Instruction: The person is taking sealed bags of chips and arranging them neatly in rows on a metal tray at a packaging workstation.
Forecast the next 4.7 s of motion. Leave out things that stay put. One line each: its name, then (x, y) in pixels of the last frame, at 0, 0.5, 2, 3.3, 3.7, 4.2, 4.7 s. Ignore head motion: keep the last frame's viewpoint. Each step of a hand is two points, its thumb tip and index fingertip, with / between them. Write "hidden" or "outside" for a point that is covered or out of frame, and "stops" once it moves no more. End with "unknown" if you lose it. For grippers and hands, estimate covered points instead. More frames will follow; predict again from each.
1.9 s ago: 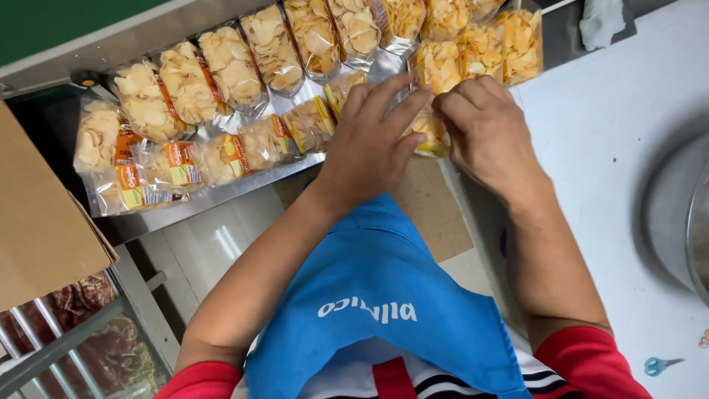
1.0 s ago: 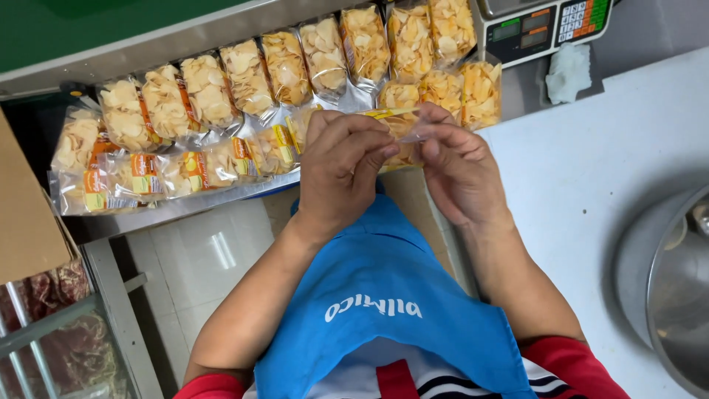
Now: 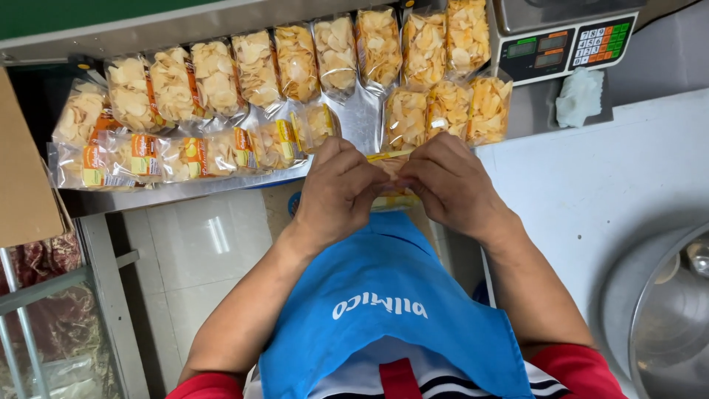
yellow-label bag of chips: (392, 180) (376, 166) (361, 115) hidden (381, 105) stops
yellow-label bag of chips: (405, 117) (405, 117) (403, 117) (445, 124) (438, 125) (435, 132) (432, 140)
left hand: (392, 177)/(387, 182) (377, 171)/(376, 175) (378, 145)/(379, 135) (439, 124)/(435, 99) (428, 125)/(436, 110) (442, 132)/(443, 117) (433, 139)/(431, 121)
right hand: (400, 172)/(404, 174) (388, 166)/(389, 168) (403, 155)/(410, 160) (466, 142)/(469, 126) (460, 144)/(465, 137) (456, 149)/(460, 148) (457, 146)/(469, 140)

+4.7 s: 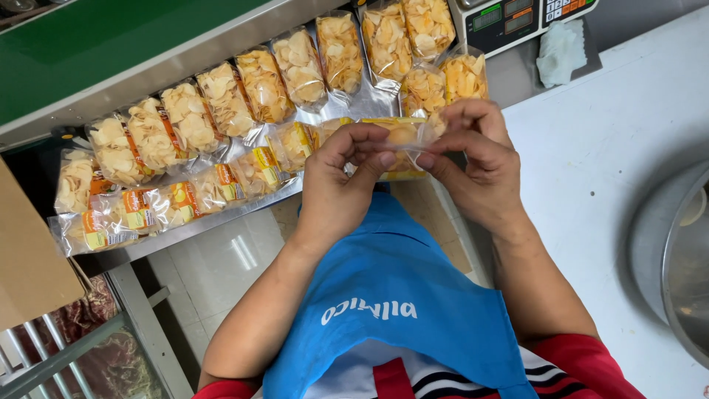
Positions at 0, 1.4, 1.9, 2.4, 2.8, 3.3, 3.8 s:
yellow-label bag of chips: (399, 146) (370, 111) (383, 110) stops
yellow-label bag of chips: (423, 91) (423, 91) (425, 90) (431, 102) (440, 107) (458, 136) (475, 148)
left hand: (393, 151)/(387, 134) (345, 170)/(347, 128) (359, 163)/(348, 122) (401, 178)/(404, 158) (416, 183)/(421, 166) (437, 165)/(419, 141) (432, 124)/(437, 120)
right hand: (419, 154)/(429, 144) (366, 115)/(365, 117) (414, 121)/(431, 108) (420, 145)/(451, 132) (433, 139)/(463, 124) (487, 169)/(476, 146) (506, 189)/(497, 149)

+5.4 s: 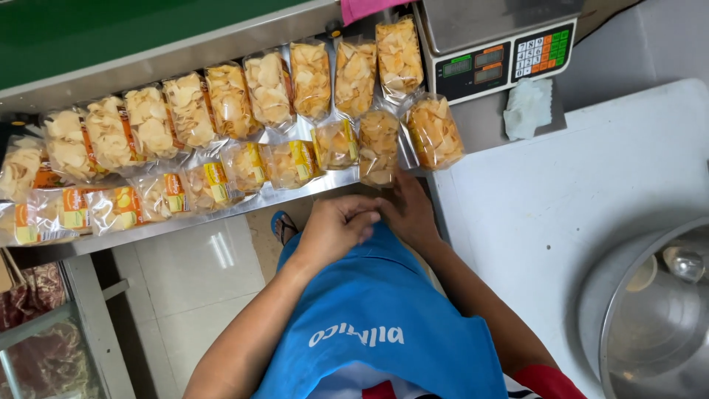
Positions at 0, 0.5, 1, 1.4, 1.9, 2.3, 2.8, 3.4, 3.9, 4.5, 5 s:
yellow-label bag of chips: (433, 132) (432, 134) (426, 139) (442, 165) (409, 212) (396, 212) (402, 212) (383, 222) (451, 141) (423, 141) (423, 141)
left hand: (375, 213)/(380, 208) (353, 233)/(359, 216) (356, 239)/(363, 221) (363, 226)/(363, 201) (358, 209)/(360, 194) (345, 203)/(349, 196) (336, 198)/(340, 199) (346, 189)/(340, 197) (343, 200)/(338, 173) (285, 228)/(292, 218) (232, 259)/(233, 228)
right hand: (377, 198)/(397, 165) (405, 173)/(456, 133) (412, 172)/(448, 146) (473, 200)/(464, 165) (455, 251)/(444, 188) (433, 255)/(436, 196) (443, 247)/(449, 194) (416, 262)/(409, 189) (443, 173)/(482, 149) (416, 173)/(449, 146) (357, 191)/(359, 182)

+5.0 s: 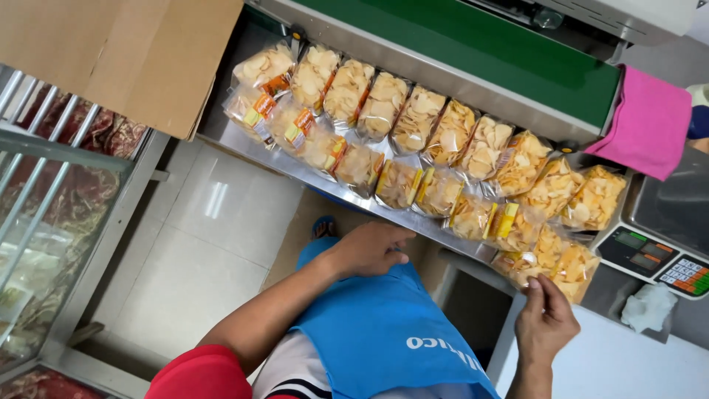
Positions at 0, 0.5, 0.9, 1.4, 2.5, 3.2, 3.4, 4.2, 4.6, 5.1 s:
orange-label bag of chips: (249, 111) (249, 111) (249, 111) (249, 111) (246, 103) (228, 17) (366, 48) (555, 123) (555, 119) (535, 113)
left hand: (406, 260)/(414, 234) (347, 233)/(359, 210) (363, 223)/(375, 202) (446, 192)/(452, 175) (229, 80)/(208, 63) outside/(212, 1) (359, 29)/(365, 17) (606, 101)/(606, 99) (600, 90)/(601, 86) (572, 82)/(572, 77)
right hand: (537, 281)/(541, 275) (443, 257)/(449, 267) (458, 237)/(460, 234) (528, 194)/(530, 195) (468, 154)/(471, 150) (430, 109)/(432, 104) (422, 82)/(441, 33) (606, 98)/(604, 101) (618, 98)/(615, 101) (594, 87)/(594, 85)

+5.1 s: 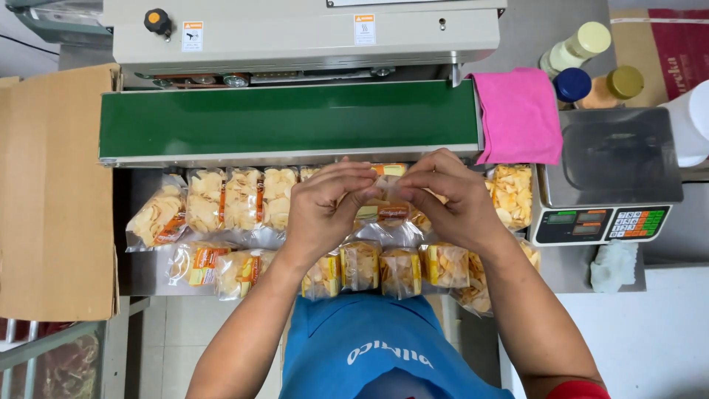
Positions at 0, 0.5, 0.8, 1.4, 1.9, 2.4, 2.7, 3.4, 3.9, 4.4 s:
orange-label bag of chips: (385, 196) (379, 173) (387, 154) (397, 115) (398, 88) (393, 80) (393, 77) (381, 71) (367, 72) (258, 95)
left hand: (381, 189)/(378, 186) (382, 145)/(380, 141) (384, 125)/(383, 124) (394, 79)/(396, 87) (417, 78)/(397, 74) (409, 75)/(395, 71) (411, 69)/(395, 67) (388, 55)/(366, 62) (383, 56)/(357, 64) (368, 117)/(348, 81)
right hand: (401, 189)/(399, 188) (403, 152)/(404, 148) (405, 124)/(403, 127) (418, 87)/(415, 94) (426, 77)/(423, 85) (424, 67)/(421, 77) (425, 65)/(421, 74) (415, 61)/(414, 54) (396, 79)/(395, 70) (420, 144)/(424, 122)

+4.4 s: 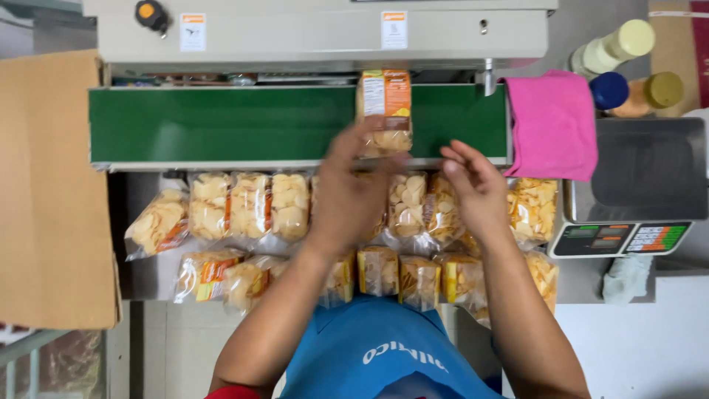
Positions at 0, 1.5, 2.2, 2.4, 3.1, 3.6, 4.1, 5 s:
orange-label bag of chips: (384, 112) (384, 112) (384, 112) (384, 112) (384, 112) (384, 112) (274, 111) (248, 109)
orange-label bag of chips: (206, 275) (202, 272) (205, 267) (295, 248) (398, 231) (396, 216) (443, 207) (455, 210)
left hand: (409, 157)/(388, 114) (161, 287)/(139, 276) (197, 305)/(195, 303) (282, 292)/(285, 293) (391, 254)/(380, 241) (386, 220)/(381, 217) (304, 148)/(222, 119) (269, 134)/(196, 107)
right hand: (449, 165)/(455, 141) (399, 228)/(398, 209) (296, 299)/(281, 277) (290, 302)/(280, 293) (405, 242)/(402, 242) (406, 226)/(410, 212) (477, 182)/(477, 184) (490, 186)/(491, 189)

